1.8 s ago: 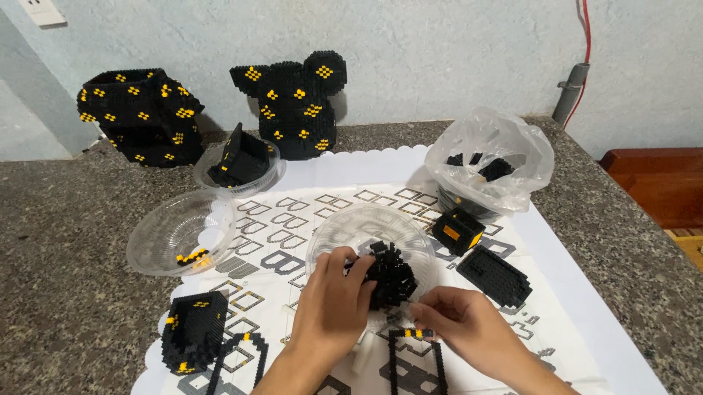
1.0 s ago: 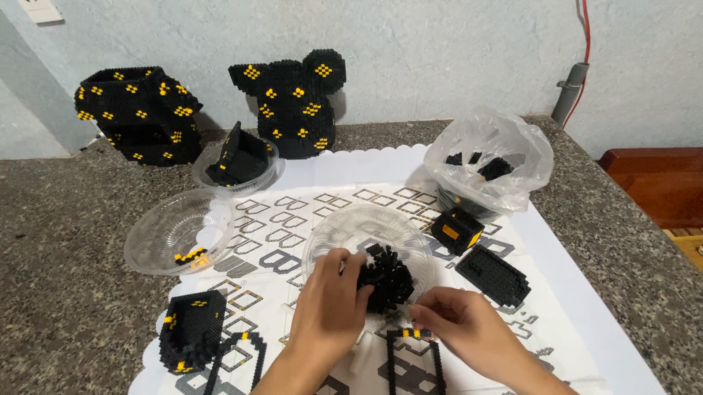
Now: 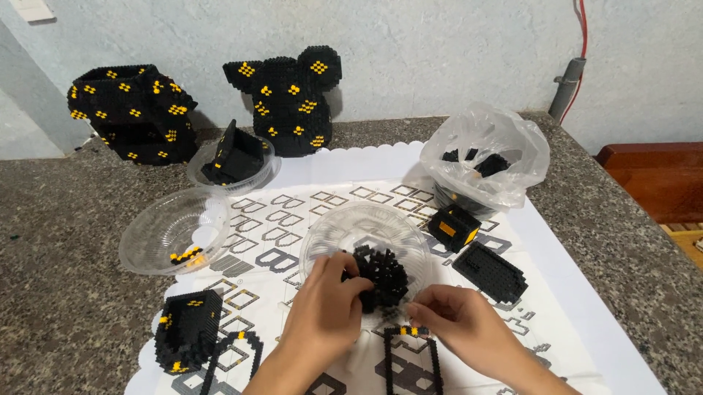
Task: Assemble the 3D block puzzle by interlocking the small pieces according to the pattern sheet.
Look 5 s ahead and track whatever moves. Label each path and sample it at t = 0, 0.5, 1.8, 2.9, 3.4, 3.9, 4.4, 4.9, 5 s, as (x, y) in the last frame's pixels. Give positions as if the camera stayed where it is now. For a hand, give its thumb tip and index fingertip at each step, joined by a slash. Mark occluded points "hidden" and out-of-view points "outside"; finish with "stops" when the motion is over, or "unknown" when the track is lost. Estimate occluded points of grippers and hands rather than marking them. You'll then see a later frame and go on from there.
black brick frame with double yellow stripes: (412, 365) (413, 366) (411, 365) (431, 340) (436, 338) (440, 343) (452, 345) stops
tiny black brick: hidden hidden (408, 311) (414, 309) (420, 308) (423, 311) stops
left hand: (356, 294)/(369, 284) (368, 280)/(373, 252) (400, 314)/(413, 306) (402, 308)/(423, 297) (409, 312)/(412, 303) (414, 311)/(415, 307) stops
right hand: (407, 306)/(411, 328) (410, 306)/(414, 328) (439, 274)/(425, 299) (425, 320)/(406, 314) (426, 314)/(411, 305) (430, 317)/(415, 298) (437, 317)/(421, 298) stops

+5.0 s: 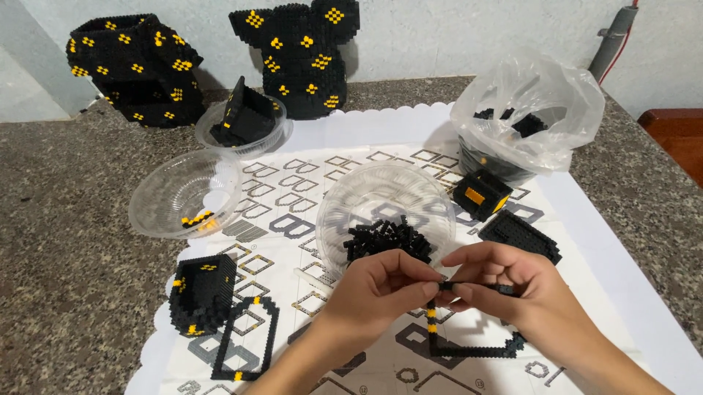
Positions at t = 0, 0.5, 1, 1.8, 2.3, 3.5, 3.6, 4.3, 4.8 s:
black brick frame with double yellow stripes: (473, 320) (472, 319) (469, 319) (464, 315) (464, 317) (426, 306) (413, 304) stops
tiny black brick: (445, 286) (444, 285) (440, 286) (440, 285) (438, 286) (429, 267) (430, 270) stops
left hand: (432, 287)/(437, 280) (431, 286)/(435, 280) (430, 284)/(434, 280) (428, 287)/(431, 281) (427, 287)/(430, 281) (418, 276)/(422, 258) (418, 274)/(425, 258) (420, 279)/(429, 268) (421, 275)/(430, 264)
right hand: (459, 290)/(443, 265) (458, 290)/(441, 265) (447, 293)/(434, 265) (452, 291)/(437, 265) (449, 289)/(432, 267) (444, 287)/(427, 274) (437, 290)/(423, 278) stops

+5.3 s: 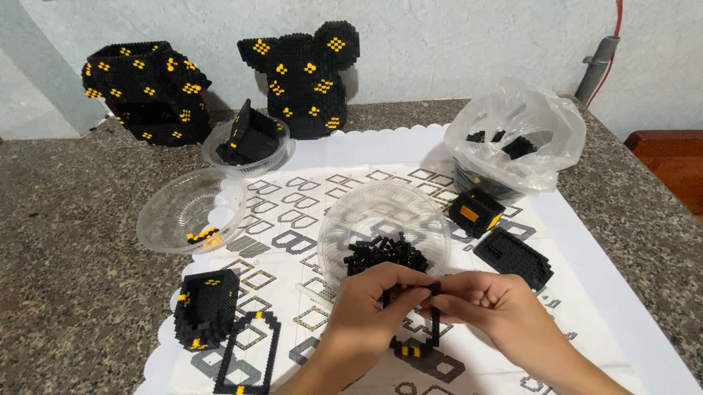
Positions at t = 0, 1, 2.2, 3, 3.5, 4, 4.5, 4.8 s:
clear plastic bowl of black bricks: (384, 239) (384, 239) (389, 219) stops
black brick frame with double yellow stripes: (414, 320) (421, 329) (423, 351) (436, 349) stops
small white plastic hammer: (314, 295) (314, 295) (314, 295) (390, 301) (399, 325) (409, 310) (395, 321) (398, 320)
left hand: (421, 290)/(432, 280) (425, 295)/(434, 287) (351, 271)/(381, 249) (374, 309)/(369, 319) (389, 331)/(390, 334) (398, 313)/(400, 320) (385, 323)/(384, 327) (387, 326)/(385, 327)
right hand: (436, 300)/(420, 295) (439, 306)/(423, 307) (428, 340)/(416, 294) (428, 329)/(411, 294) stops

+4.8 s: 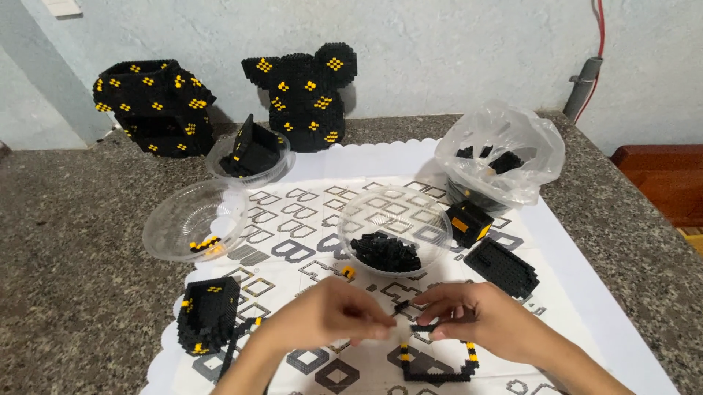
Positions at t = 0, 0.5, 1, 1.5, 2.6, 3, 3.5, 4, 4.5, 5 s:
clear plastic bowl of black bricks: (394, 230) (394, 230) (394, 230) (394, 230) (394, 230) (397, 221) (399, 216) (406, 215) stops
black brick frame with double yellow stripes: (437, 353) (437, 355) (435, 355) (422, 339) (422, 339) (422, 339) (422, 339) (424, 329) (413, 343) (402, 344)
small white plastic hammer: (399, 327) (396, 330) (403, 331) (359, 293) (346, 283) (340, 278) stops
black brick box with orange panel: (469, 223) (469, 223) (469, 223) (469, 223) (469, 223) (469, 223) (469, 223) (469, 223) (483, 222) (485, 224)
left hand: (388, 332)/(386, 334) (384, 336)/(382, 338) (391, 335)/(397, 332) (349, 292)/(350, 303) (391, 305)/(397, 278) (395, 302)/(401, 272) (397, 292)/(398, 266) (410, 320)/(396, 283) (401, 330)/(414, 310) (391, 318)/(401, 306)
right hand: (429, 336)/(414, 307) (429, 335)/(413, 306) (427, 337)/(412, 308) (465, 285)/(441, 286) (428, 302)/(418, 268) (427, 296)/(418, 262) (430, 288)/(419, 258) (429, 285)/(419, 255) (472, 268)/(474, 252) (495, 290)/(520, 252)

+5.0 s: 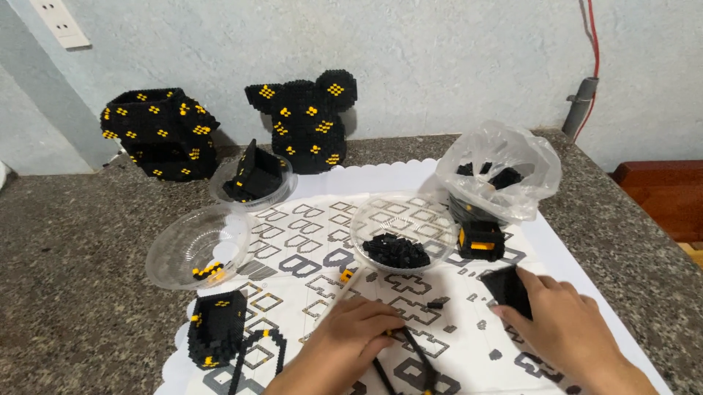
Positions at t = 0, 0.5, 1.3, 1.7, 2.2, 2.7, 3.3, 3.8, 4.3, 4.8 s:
black brick frame with double yellow stripes: (404, 364) (397, 366) (390, 368) (393, 377) stops
black brick frame with single yellow stripes: (257, 364) (257, 364) (257, 364) (257, 364) (254, 377) (280, 383) (394, 336) (418, 330) (413, 334) (423, 334)
black tray-shaped brick section: (507, 292) (462, 317) (453, 321) (454, 322) (448, 319) (452, 327) (425, 317) (420, 321) (417, 326) (427, 328)
left hand: (392, 338)/(402, 325) (389, 331)/(405, 319) (374, 326)/(379, 328) (350, 308)/(352, 316) (265, 336)/(286, 329) (289, 358)/(293, 357) (393, 321)/(391, 316) (394, 320)/(390, 316) (395, 323)/(393, 320) (406, 327)/(399, 322)
right hand: (495, 306)/(518, 267) (449, 339)/(463, 280) (437, 340)/(453, 279) (435, 343)/(454, 278) (430, 343)/(453, 273) (463, 311)/(447, 291) (454, 312)/(449, 292) (446, 321)/(428, 298) (446, 331)/(421, 299) (448, 333)/(458, 319)

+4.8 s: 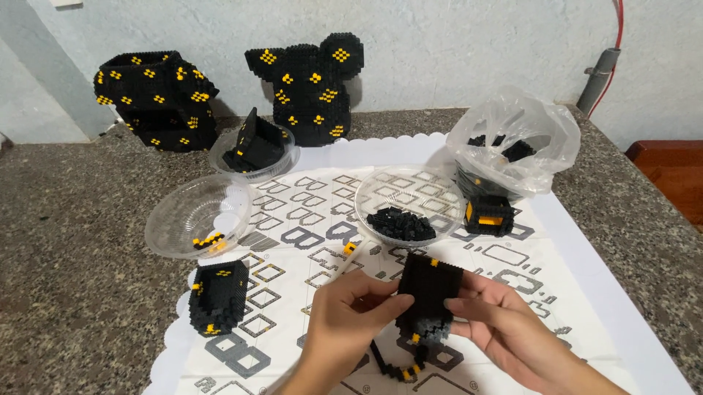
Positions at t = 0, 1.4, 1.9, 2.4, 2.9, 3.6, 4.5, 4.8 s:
black brick frame with single yellow stripes: (428, 297) (427, 327) (429, 328) (427, 329) (431, 328) (430, 306) stops
black tray-shaped brick section: (429, 296) (422, 327) (423, 329) (423, 330) (426, 328) (427, 305) stops
small white plastic hammer: (349, 261) (363, 247) (381, 277) (404, 306) (412, 330) (425, 319) (428, 323) (418, 331)
left hand: (407, 298)/(400, 293) (322, 278)/(354, 259) (365, 278)/(370, 283) (378, 304)/(388, 304) (381, 328)/(394, 321) (394, 321)/(410, 322) (402, 318)/(411, 317) (394, 326)/(398, 326)
right hand: (449, 306)/(459, 292) (438, 318)/(428, 278) (437, 387)/(413, 292) (429, 375)/(413, 289) (440, 373)/(421, 287) (460, 341)/(421, 274) (454, 335)/(413, 276) (459, 336)/(416, 279)

